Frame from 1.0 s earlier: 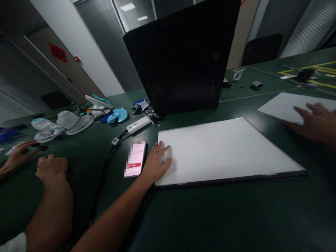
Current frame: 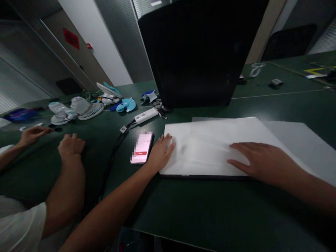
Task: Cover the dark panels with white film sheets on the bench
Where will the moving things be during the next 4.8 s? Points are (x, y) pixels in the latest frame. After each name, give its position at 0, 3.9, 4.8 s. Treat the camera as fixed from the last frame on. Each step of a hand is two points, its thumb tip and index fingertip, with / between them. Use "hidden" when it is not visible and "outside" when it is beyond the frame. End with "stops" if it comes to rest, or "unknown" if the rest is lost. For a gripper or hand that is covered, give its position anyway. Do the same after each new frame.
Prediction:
dark flat display panel: (210, 176) (310, 166) (235, 151)
glossy white film sheet: (181, 148) (181, 148) (324, 114)
left hand: (175, 144)/(173, 137) (173, 140)/(175, 133) (180, 151)/(182, 142)

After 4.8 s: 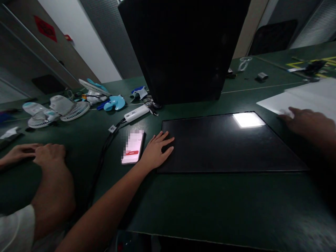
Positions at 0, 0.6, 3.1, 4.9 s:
glossy white film sheet: (302, 105) (281, 100) (213, 151) (213, 151)
left hand: (172, 148)/(174, 139) (172, 147)/(174, 139) (167, 148)/(168, 134) (167, 147)/(166, 134)
right hand: (279, 116)/(290, 109) (289, 108)/(293, 101) (257, 144)/(246, 137) unknown

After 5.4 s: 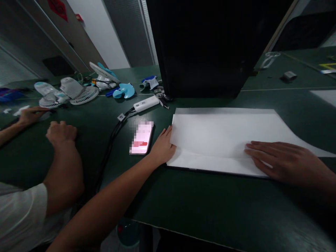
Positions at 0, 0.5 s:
right hand: (258, 161)/(247, 152) (258, 170)/(250, 158)

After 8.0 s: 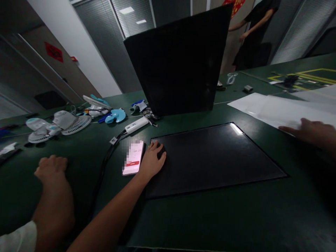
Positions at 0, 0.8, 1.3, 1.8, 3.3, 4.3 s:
translucent grey-white film sheet: hidden (255, 126) (212, 154) (213, 156) (213, 156) hidden
matte white film sheet: hidden hidden hidden hidden (242, 115) (216, 156)
left hand: (165, 152)/(163, 145) (163, 145)/(163, 141) (166, 153)/(163, 142) (160, 152)/(167, 146) (164, 152)/(169, 145) (163, 154)/(159, 140)

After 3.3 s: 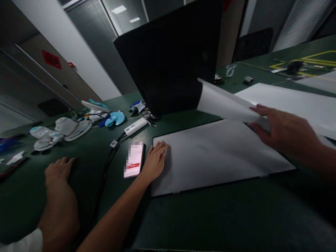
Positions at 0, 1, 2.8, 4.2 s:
glossy white film sheet: (297, 105) (297, 105) (216, 140) (209, 157)
matte white film sheet: (242, 109) (216, 154) (213, 170) hidden
left hand: (163, 152)/(169, 145) (163, 154)/(158, 140) (151, 145)/(156, 140) (160, 154)/(158, 142)
right hand: (251, 127)/(254, 111) (207, 189)/(196, 176) (241, 146)/(229, 134) (239, 185)/(217, 165)

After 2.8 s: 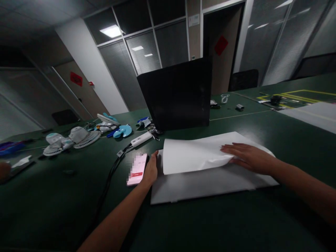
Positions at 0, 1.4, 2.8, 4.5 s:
dark flat display panel: hidden hidden (215, 172) (272, 138)
glossy white film sheet: (210, 153) (202, 165) (213, 150) (281, 131)
left hand: (155, 155)/(159, 152) (162, 165)/(161, 154) (163, 167)/(169, 156) (168, 165)/(166, 155)
right hand: (233, 161)/(222, 150) (232, 197)/(212, 176) (252, 165)/(241, 162) (287, 143)/(282, 136)

